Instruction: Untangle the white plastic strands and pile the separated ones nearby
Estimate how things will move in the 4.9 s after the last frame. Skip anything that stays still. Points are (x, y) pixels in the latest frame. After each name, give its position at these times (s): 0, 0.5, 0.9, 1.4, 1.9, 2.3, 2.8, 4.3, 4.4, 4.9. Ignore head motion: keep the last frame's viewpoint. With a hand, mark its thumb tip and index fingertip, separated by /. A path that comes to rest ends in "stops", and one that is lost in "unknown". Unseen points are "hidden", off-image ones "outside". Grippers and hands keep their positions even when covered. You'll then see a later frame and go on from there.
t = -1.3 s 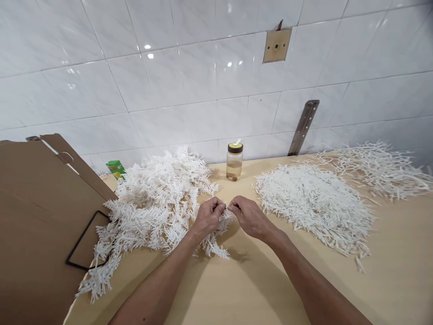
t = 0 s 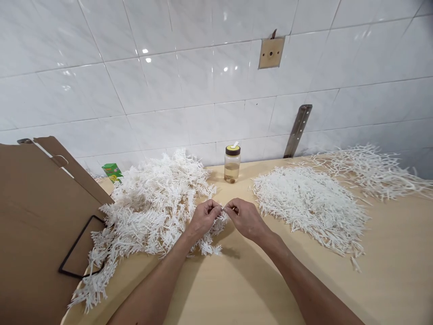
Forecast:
left hand: (223, 206)/(221, 213) (216, 200)/(215, 205) (223, 203)/(220, 207) (227, 208)/(222, 218) (225, 205)/(219, 215) (225, 207)/(219, 217) (225, 208)/(221, 215) (224, 208)/(222, 211) (223, 207)/(221, 210) (215, 204)/(215, 209)
right hand: (227, 207)/(228, 213) (235, 202)/(235, 207) (233, 201)/(230, 203) (230, 210)/(230, 215) (227, 210)/(230, 211) (227, 211)/(229, 218) (228, 210)/(227, 215) (227, 207)/(227, 211) (227, 207)/(226, 212) (231, 204)/(230, 209)

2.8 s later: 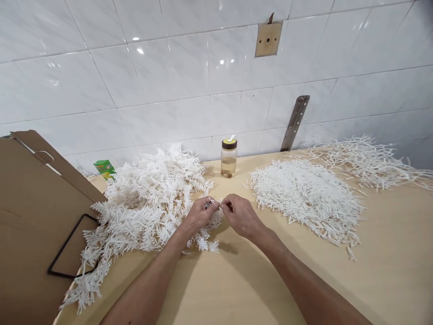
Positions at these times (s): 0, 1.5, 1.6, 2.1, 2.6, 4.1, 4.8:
left hand: (221, 202)/(218, 211) (221, 203)/(219, 206) (219, 201)/(218, 205) (211, 199)/(211, 204) (215, 198)/(213, 205) (221, 201)/(219, 203) (220, 200)/(219, 207)
right hand: (224, 205)/(223, 210) (224, 202)/(223, 206) (223, 202)/(223, 207) (227, 199)/(226, 204) (251, 188)/(248, 183) (220, 201)/(220, 203) (221, 202)/(225, 207)

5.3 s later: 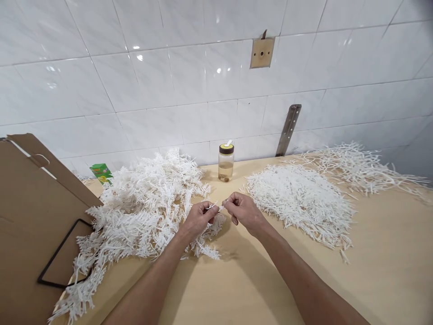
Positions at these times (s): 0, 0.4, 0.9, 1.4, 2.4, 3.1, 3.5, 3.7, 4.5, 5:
tangled sprig of white plastic strands: (209, 232) (209, 232) (211, 237) (210, 234) (209, 235) (210, 231) (210, 230) (210, 232) (203, 219) (216, 212)
left hand: (221, 207)/(214, 217) (220, 205)/(213, 215) (224, 209)/(218, 217) (222, 206)/(217, 215) (222, 209)/(217, 217) (221, 206)/(215, 214) (218, 203)/(214, 211) (220, 204)/(216, 212) (204, 188)/(202, 201) (225, 180)/(229, 185)
right hand: (223, 201)/(229, 206) (220, 209)/(223, 212) (233, 198)/(232, 203) (222, 205)/(220, 207) (219, 210)/(224, 211) (247, 191)/(247, 195) (224, 201)/(224, 199) (218, 206)/(218, 210) (250, 190)/(250, 188) (224, 198)/(222, 193)

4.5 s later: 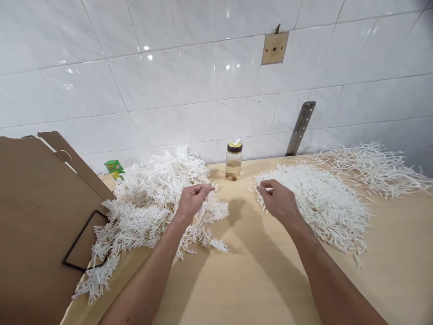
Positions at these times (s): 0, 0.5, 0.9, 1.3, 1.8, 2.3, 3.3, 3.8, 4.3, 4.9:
tangled sprig of white plastic strands: (211, 215) (224, 208) (250, 186) (258, 205) (262, 209) (258, 206) (232, 220) stops
left hand: (212, 184)/(210, 197) (233, 177)/(237, 183) (209, 206)/(209, 190) (186, 204)/(193, 192) (213, 204)/(215, 199) (259, 180)/(257, 182) (246, 188)/(245, 192) (243, 189)/(239, 188) (234, 181)/(231, 186) (248, 190)/(243, 196)
right hand: (258, 188)/(258, 187) (231, 195)/(230, 190) (263, 174)/(261, 179) (283, 171)/(281, 175) (266, 174)/(264, 178) (253, 180)/(246, 180) (251, 188)/(251, 188) (247, 195)/(248, 191) (240, 205)/(243, 203) (247, 192)/(249, 197)

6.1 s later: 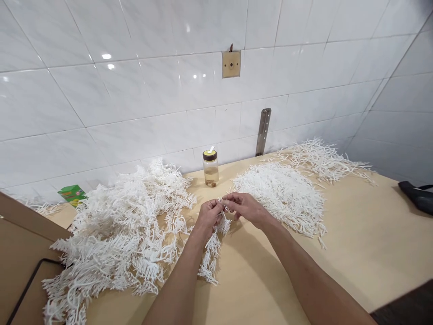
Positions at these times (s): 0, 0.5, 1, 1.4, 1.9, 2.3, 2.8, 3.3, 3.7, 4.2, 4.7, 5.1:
tangled sprig of white plastic strands: (214, 236) (215, 236) (214, 236) (215, 234) (214, 233) (212, 236) (215, 234) (213, 233) (220, 231) (222, 227) (217, 231) (217, 232)
right hand: (224, 201)/(223, 201) (227, 202)/(227, 206) (244, 196)/(243, 201) (227, 201)/(226, 202) (224, 202)/(226, 208) (219, 213)/(219, 221) (231, 199)/(231, 201) (219, 214)/(222, 222) (258, 182)/(257, 177) (227, 199)/(231, 206) (229, 195)/(233, 202) (229, 199)/(229, 205)

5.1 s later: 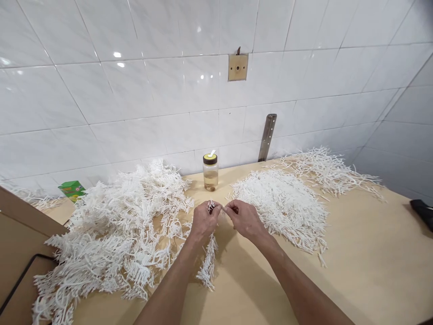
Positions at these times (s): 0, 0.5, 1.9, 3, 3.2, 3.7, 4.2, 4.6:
tangled sprig of white plastic strands: (212, 240) (212, 243) (218, 244) (220, 244) (219, 242) (219, 245) (216, 242) (215, 242)
left hand: (221, 207)/(224, 208) (226, 212)/(225, 215) (226, 208)/(226, 214) (229, 210)/(227, 216) (227, 209)/(226, 212) (228, 215)/(228, 219) (221, 207)/(221, 213) (222, 208)/(222, 213)
right hand: (226, 206)/(226, 212) (230, 207)/(232, 214) (229, 207)/(229, 209) (261, 194)/(258, 189) (245, 199)/(241, 198) (232, 210)/(229, 214) (242, 199)/(241, 202) (228, 210)/(226, 214)

